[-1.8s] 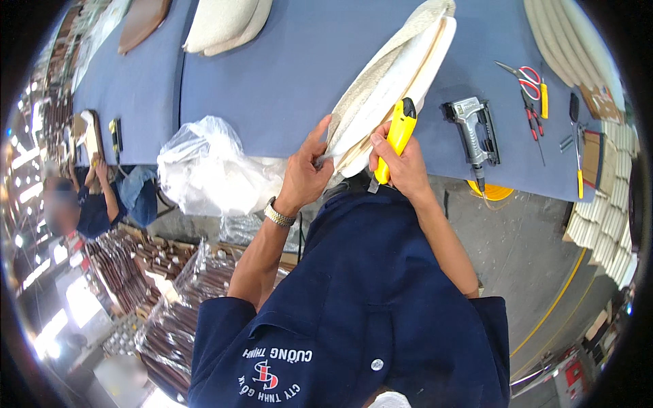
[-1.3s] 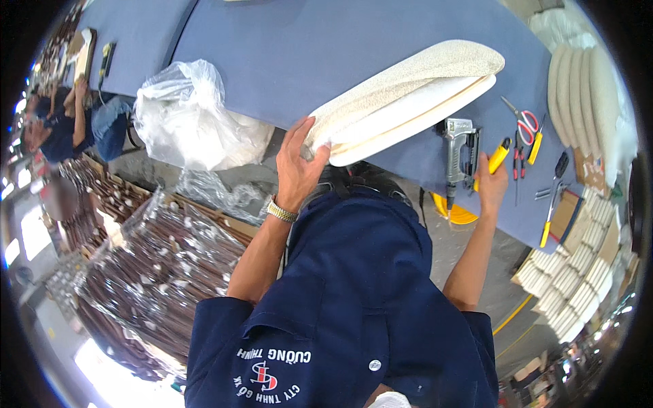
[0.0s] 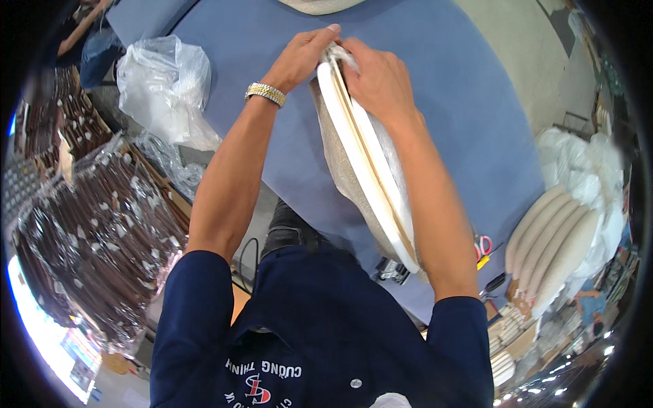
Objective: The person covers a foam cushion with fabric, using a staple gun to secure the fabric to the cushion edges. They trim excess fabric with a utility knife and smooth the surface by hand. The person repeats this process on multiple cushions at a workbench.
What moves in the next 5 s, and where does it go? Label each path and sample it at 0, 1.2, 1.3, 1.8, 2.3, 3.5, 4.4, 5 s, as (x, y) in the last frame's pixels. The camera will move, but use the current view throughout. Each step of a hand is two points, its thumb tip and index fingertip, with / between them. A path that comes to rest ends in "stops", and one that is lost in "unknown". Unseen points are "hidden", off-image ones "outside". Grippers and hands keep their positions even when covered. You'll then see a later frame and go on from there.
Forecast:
beige fabric-covered foam cushion: (365, 163) (376, 160) (383, 165) (376, 158) (361, 152) (341, 141) (350, 145) (338, 138)
left hand: (338, 28)/(341, 49) (400, 78)/(394, 32) (415, 90)/(419, 44) (411, 82)/(414, 43) (393, 75)/(399, 36) (382, 61)/(386, 29) (393, 73)/(403, 38) (388, 62)/(394, 32)
right hand: (343, 62)/(343, 50) (418, 65)/(417, 54) (432, 79)/(436, 67) (428, 65)/(432, 40) (417, 51)/(412, 35) (400, 45)/(401, 30) (410, 60)/(416, 44) (404, 45)/(412, 37)

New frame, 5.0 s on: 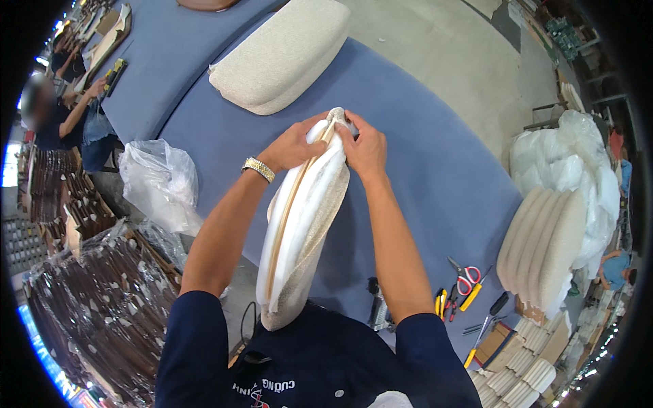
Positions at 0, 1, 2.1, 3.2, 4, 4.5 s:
beige fabric-covered foam cushion: (301, 219) (303, 222) (303, 218) (326, 242) (293, 229) (290, 256)
left hand: (325, 147)/(329, 116) (326, 150)/(333, 117) (327, 148)/(332, 118) (334, 317)/(351, 314) (270, 184)/(264, 182) (293, 221)/(312, 208)
right hand: (338, 126)/(346, 114) (344, 126)/(346, 113) (342, 127)/(345, 113) (348, 255)/(352, 240) (348, 240)/(347, 241) (310, 301)/(302, 302)

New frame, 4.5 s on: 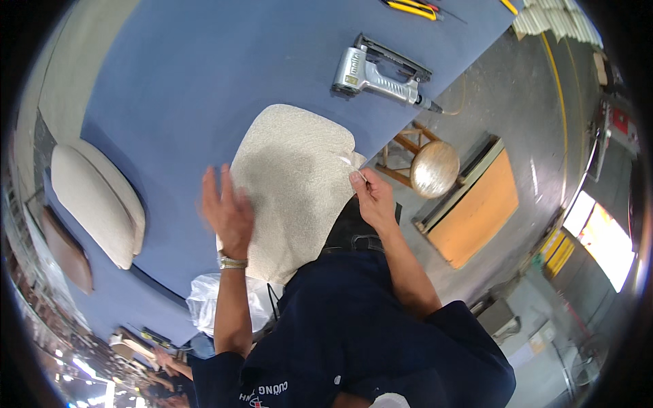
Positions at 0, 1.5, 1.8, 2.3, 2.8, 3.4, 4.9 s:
beige fabric-covered foam cushion: (289, 192) (278, 187) (298, 214) (320, 240) (319, 237) (332, 230) (325, 221)
silver pneumatic staple gun: (377, 73) (377, 73) (377, 73) (377, 73) (377, 73) (370, 77) (400, 207)
left hand: (244, 187)/(227, 166) (225, 142)/(213, 141) (260, 163)/(257, 160) (333, 182)/(315, 141) (339, 187)/(311, 143) (345, 176)/(323, 134) (341, 194)/(327, 134)
right hand: (352, 176)/(352, 185) (332, 166)/(328, 176) (338, 208)/(334, 217) (334, 187)/(325, 198) (342, 184)/(331, 197) (376, 95)/(371, 62) (390, 216)/(388, 192)

